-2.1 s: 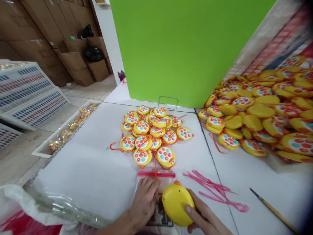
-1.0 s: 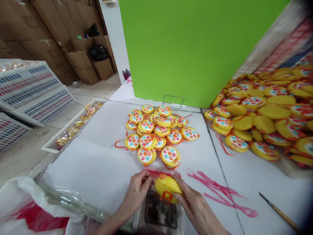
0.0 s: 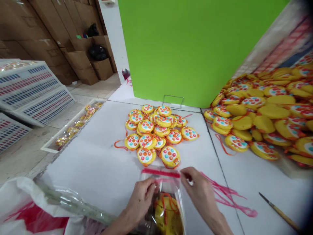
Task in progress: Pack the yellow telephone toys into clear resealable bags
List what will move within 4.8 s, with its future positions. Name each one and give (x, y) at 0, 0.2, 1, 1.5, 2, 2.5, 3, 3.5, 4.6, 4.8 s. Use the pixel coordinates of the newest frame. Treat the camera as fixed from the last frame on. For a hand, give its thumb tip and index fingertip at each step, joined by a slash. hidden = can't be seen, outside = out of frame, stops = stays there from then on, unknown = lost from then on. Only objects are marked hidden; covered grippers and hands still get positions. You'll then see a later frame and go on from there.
yellow telephone toy: (168, 214) (168, 214) (169, 210) (169, 211) (169, 212) (168, 211) (166, 213) (55, 116) hidden hidden
yellow telephone toy: (170, 156) (170, 156) (170, 156) (170, 156) (170, 156) (170, 156) (170, 156) (167, 157) (165, 188) (165, 183)
clear resealable bag: (161, 204) (161, 203) (162, 200) (162, 202) (163, 205) (162, 205) (160, 203) (55, 117) hidden hidden
pink peel-off strip: (161, 173) (160, 172) (188, 177) (202, 180) (202, 162) stops
left hand: (158, 184)/(160, 192) (158, 183)/(161, 191) (154, 181)/(155, 185) (153, 183)/(154, 184) (154, 183)/(154, 184) (151, 183)/(152, 184) (147, 192)/(142, 195) (122, 177)/(123, 170) (155, 191)/(163, 181) (156, 185)/(160, 173)
right hand: (179, 175)/(177, 178) (176, 181)/(173, 183) unknown

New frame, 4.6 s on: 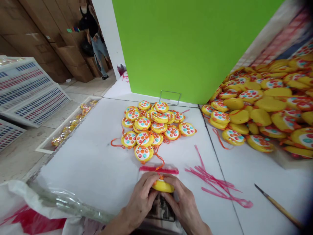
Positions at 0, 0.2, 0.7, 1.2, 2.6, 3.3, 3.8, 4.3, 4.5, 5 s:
yellow telephone toy: (163, 185) (162, 181) (177, 168) (180, 181) hidden (163, 206) (162, 212) (164, 209) (167, 209) (169, 209)
clear resealable bag: (159, 202) (159, 202) (159, 202) (158, 200) (154, 204) (151, 202) (150, 204) (154, 205) (156, 205) (163, 205)
pink peel-off strip: hidden hidden hidden hidden hidden hidden (152, 174) (151, 173) (203, 180) (209, 156)
left hand: (153, 189)/(161, 178) (154, 183)/(157, 171) (159, 187)/(162, 185) (159, 187)/(162, 185) (152, 176)/(154, 180) (150, 181)/(156, 184) (152, 181)/(156, 188) (153, 181)/(158, 187) (153, 180)/(154, 185) (154, 182)/(155, 185)
right hand: (164, 191)/(161, 181) (164, 184)/(161, 175) (184, 172)/(181, 166) (188, 182)/(185, 174) unknown

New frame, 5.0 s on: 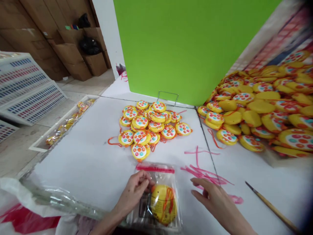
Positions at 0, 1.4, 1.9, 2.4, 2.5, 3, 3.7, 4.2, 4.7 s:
yellow telephone toy: (183, 129) (184, 128) (185, 142) (169, 180) (169, 185) (169, 186) (174, 183) (177, 188) (167, 173)
clear resealable bag: hidden (158, 194) (158, 194) (158, 194) (158, 194) (158, 194) (158, 194) (165, 192) hidden
right hand: (193, 189)/(189, 183) (186, 137)/(185, 125) (189, 148)/(186, 140) (176, 189)/(172, 174) (174, 192)/(168, 178) (168, 191)/(166, 181) (184, 182)/(180, 176) (183, 190)/(180, 179) (174, 180)/(171, 167)

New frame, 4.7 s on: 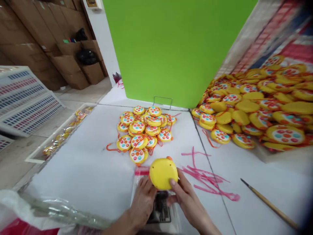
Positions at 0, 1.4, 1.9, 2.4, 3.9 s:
yellow telephone toy: (163, 174) (162, 208) (161, 208) (157, 207) (164, 205)
clear resealable bag: hidden (150, 197) (150, 196) (139, 196) (162, 206)

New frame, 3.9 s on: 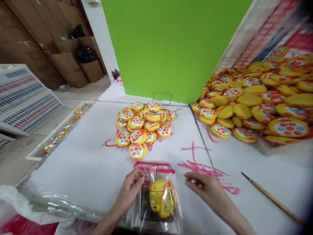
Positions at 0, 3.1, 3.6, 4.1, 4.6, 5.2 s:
yellow telephone toy: (152, 116) (152, 116) (154, 113) (169, 148) (163, 175) (166, 177)
left hand: (145, 176)/(145, 179) (80, 130)/(80, 123) unknown
right hand: (190, 181)/(187, 179) (154, 135)/(152, 129) (153, 117)/(154, 114) (168, 152)/(168, 142) (168, 180)/(164, 165) (170, 184)/(170, 169)

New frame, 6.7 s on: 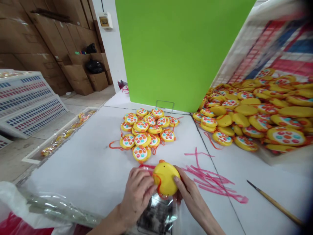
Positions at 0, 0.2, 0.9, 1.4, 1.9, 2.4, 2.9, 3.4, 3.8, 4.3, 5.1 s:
yellow telephone toy: (166, 178) (164, 178) (166, 180) (168, 178) (160, 206) (159, 208) (160, 206) (160, 202) (161, 202) (160, 204) hidden
clear resealable bag: (158, 202) (156, 205) (157, 208) (157, 204) (156, 199) (155, 201) (157, 199) (157, 201) (158, 198) (157, 197) hidden
left hand: (154, 181)/(156, 182) (162, 173)/(157, 160) (153, 166)/(152, 156) (153, 167)/(154, 171) (153, 166)/(154, 172) (151, 172)/(156, 177) (149, 172)/(152, 178) (151, 174)/(151, 177) (148, 172)/(148, 173) unknown
right hand: (174, 175)/(169, 167) (172, 177)/(168, 167) (173, 177)/(169, 168) (176, 174)/(172, 165) (162, 180)/(161, 183) (154, 170)/(151, 174) (208, 175)/(208, 177) (218, 199)/(212, 185) (169, 175)/(174, 180) (175, 182)/(177, 188) (175, 142)/(168, 137)

